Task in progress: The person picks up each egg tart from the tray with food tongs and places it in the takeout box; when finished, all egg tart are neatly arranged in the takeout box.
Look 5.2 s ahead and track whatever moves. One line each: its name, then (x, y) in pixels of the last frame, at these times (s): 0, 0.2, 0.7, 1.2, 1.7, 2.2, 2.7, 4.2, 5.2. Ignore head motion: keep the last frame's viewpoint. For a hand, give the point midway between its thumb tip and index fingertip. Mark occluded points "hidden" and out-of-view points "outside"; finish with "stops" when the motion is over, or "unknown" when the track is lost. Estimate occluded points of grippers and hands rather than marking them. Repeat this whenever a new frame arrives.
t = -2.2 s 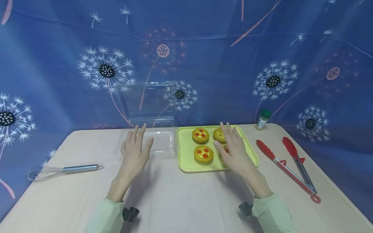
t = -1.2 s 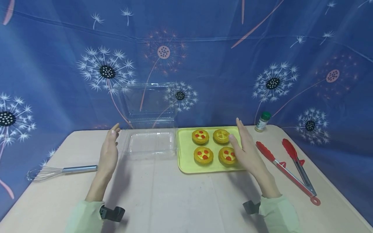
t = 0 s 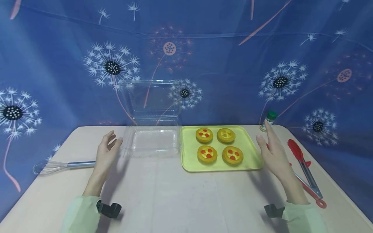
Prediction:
red-tipped metal food tongs: (301, 168) (301, 168) (301, 168) (301, 168) (301, 168) (294, 161) (295, 162) (269, 141) (256, 138)
left hand: (117, 134) (118, 138) (122, 142) (123, 143) (124, 145) stops
right hand: (267, 128) (269, 128) (276, 129) (285, 132) (302, 144) (305, 167) (302, 175) (271, 152) (258, 147)

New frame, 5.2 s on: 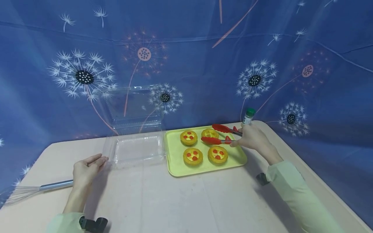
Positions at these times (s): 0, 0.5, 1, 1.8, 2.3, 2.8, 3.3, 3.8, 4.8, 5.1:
red-tipped metal food tongs: (232, 137) (231, 137) (231, 134) (214, 130) (191, 132) (172, 137) (156, 142) (145, 148) (146, 142) (154, 139)
egg tart with yellow fruit: (210, 135) (210, 134) (209, 129) (187, 122) (164, 127) (146, 135) (132, 143) (123, 151) (122, 154) (122, 154)
right hand: (239, 144) (238, 143) (241, 144) (218, 133) (196, 135) (176, 139) (163, 150) (155, 152) (152, 148) (159, 142)

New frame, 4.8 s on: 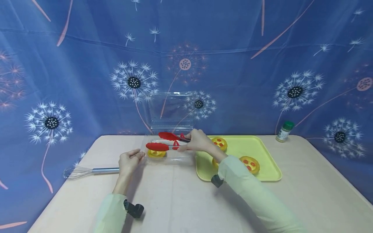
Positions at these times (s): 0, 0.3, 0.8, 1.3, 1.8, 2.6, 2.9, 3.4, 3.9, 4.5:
red-tipped metal food tongs: (180, 143) (187, 141) (209, 139) (240, 147) (264, 156) (280, 170) (279, 173) (279, 175) (281, 171) (271, 161)
egg tart with red fruit: (249, 165) (249, 165) (249, 165) (249, 165) (249, 165) (249, 165) (249, 165) (252, 163) (253, 159) (243, 147)
right hand: (185, 149) (192, 144) (214, 141) (245, 147) (270, 158) (288, 173) (288, 176) (288, 179) (289, 175) (278, 163)

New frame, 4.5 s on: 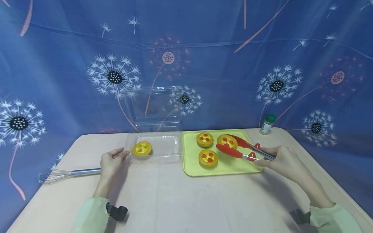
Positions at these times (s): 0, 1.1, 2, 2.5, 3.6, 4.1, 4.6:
red-tipped metal food tongs: (255, 154) (205, 144) (179, 140) (175, 139) (175, 140) (178, 138) (190, 134)
egg tart with red fruit: (227, 142) (179, 136) (160, 138) (159, 138) stops
right hand: (261, 155) (210, 146) (184, 144) (184, 145) (184, 147) (186, 146) (196, 136)

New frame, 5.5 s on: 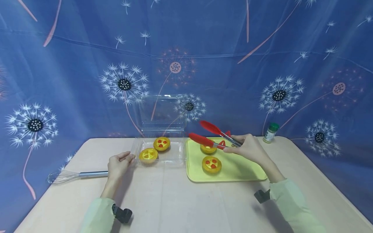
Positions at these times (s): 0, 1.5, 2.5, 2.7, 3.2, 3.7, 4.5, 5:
red-tipped metal food tongs: (224, 142) (228, 150) (226, 146) (222, 146) (204, 146) (194, 147) (186, 145) (182, 147)
egg tart with red fruit: (208, 148) (210, 145) (205, 137) (198, 136) (181, 140) (174, 145) (173, 147) (168, 149)
right hand: (231, 144) (235, 153) (232, 148) (226, 147) (209, 148) (199, 149) (195, 151) (192, 152)

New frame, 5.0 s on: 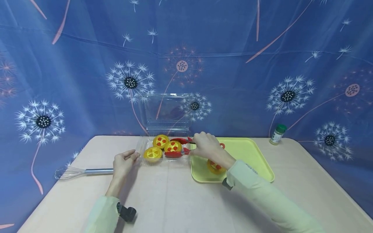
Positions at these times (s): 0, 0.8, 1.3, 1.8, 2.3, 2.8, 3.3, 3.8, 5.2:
red-tipped metal food tongs: (188, 147) (189, 143) (191, 142) (195, 142) (224, 142) (243, 162) (243, 170) (243, 170) (208, 151)
egg tart with red fruit: (216, 166) (216, 166) (216, 166) (216, 166) (216, 166) (216, 166) (216, 166) (217, 164) (180, 145)
right hand: (197, 152) (198, 149) (199, 149) (201, 146) (230, 145) (251, 164) (251, 172) (251, 174) (213, 153)

